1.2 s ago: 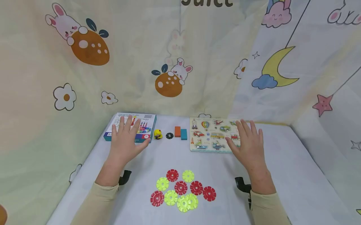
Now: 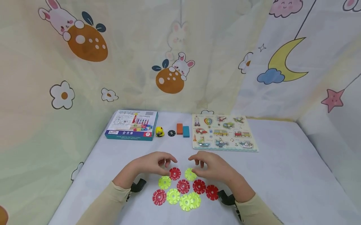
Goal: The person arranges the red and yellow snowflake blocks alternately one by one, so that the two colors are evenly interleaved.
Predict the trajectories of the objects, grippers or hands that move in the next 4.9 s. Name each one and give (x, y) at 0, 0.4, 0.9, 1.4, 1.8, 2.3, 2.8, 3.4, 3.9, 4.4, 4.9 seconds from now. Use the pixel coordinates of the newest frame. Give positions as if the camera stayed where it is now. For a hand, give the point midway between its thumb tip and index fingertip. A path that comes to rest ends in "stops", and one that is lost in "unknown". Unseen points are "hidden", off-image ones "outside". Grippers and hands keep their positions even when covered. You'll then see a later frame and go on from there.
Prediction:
red snowflake block: (175, 174) (175, 174) (175, 174) (175, 174) (175, 175) (171, 169) (147, 156) (141, 160) stops
yellow snowflake block: (191, 174) (191, 174) (191, 174) (191, 174) (191, 175) (191, 175) (191, 174) (190, 174) (191, 173) (179, 160) (160, 155)
left hand: (174, 169) (177, 176) (177, 177) (178, 178) (179, 180) (174, 173) (150, 158) (144, 162) stops
right hand: (192, 167) (191, 177) (192, 177) (192, 178) (191, 177) (192, 178) (192, 178) (188, 178) (188, 177) (176, 162) (159, 156)

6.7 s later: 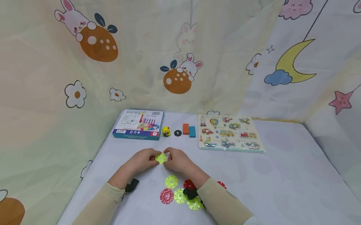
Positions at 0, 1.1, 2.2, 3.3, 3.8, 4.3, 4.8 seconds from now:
red snowflake block: (188, 184) (189, 185) (190, 164) (172, 159) stops
left hand: (162, 159) (161, 159) (161, 159) (162, 159) (168, 158) (172, 160) (172, 160)
right hand: (165, 160) (191, 187) (190, 163) (177, 161) (177, 161) (176, 160) (168, 179)

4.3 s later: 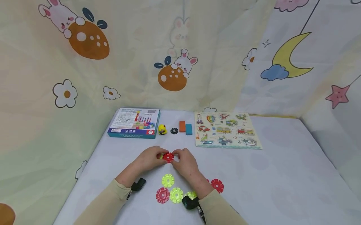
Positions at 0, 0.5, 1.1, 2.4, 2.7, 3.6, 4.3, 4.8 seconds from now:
yellow snowflake block: (168, 180) (167, 180) (168, 181) (189, 156) (183, 158) (179, 158) stops
left hand: (168, 159) (169, 159) (168, 159) (168, 160) (168, 160) (170, 159) (179, 160) (181, 159)
right hand: (173, 159) (164, 178) (167, 184) (188, 155) (185, 157) (183, 160) (183, 159) (190, 159)

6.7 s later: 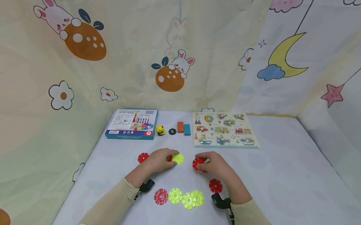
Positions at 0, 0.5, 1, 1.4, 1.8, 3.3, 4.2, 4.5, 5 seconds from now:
red snowflake block: (199, 164) (191, 158) stops
yellow snowflake block: (197, 198) (197, 198) (197, 198) (197, 198) (197, 198) (204, 194) (202, 159) stops
left hand: (179, 160) (180, 160) (180, 161) (190, 160) (190, 160) (190, 160) (191, 160) (191, 160) (195, 159)
right hand: (196, 164) (193, 159) (193, 161) (193, 160) (194, 162) (203, 192) (203, 158) stops

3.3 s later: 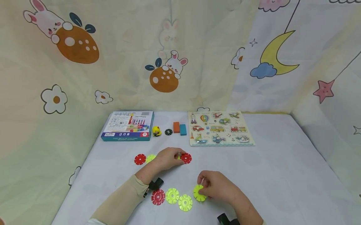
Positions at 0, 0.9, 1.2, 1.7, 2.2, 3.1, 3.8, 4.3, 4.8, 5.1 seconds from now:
yellow snowflake block: (200, 193) (198, 158) stops
red snowflake block: (158, 197) (158, 197) (158, 197) (158, 197) (158, 197) (157, 197) (160, 206) (168, 204) (200, 162) (210, 158)
left hand: (187, 159) (187, 159) (187, 159) (191, 159) (198, 159) stops
right hand: (199, 190) (199, 158) (200, 159) (201, 159) (201, 159) (158, 208) (160, 210) (168, 208) (197, 162) (209, 159)

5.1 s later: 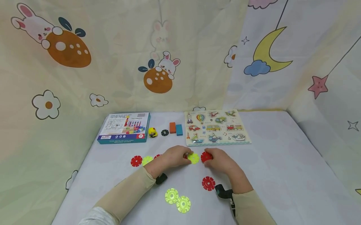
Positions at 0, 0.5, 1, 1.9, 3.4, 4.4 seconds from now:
yellow snowflake block: (171, 196) (171, 196) (171, 196) (172, 196) (186, 193) (217, 157)
left hand: (194, 159) (194, 159) (205, 159) stops
right hand: (205, 159) (209, 160) (209, 160) (177, 198) (187, 193) (215, 159)

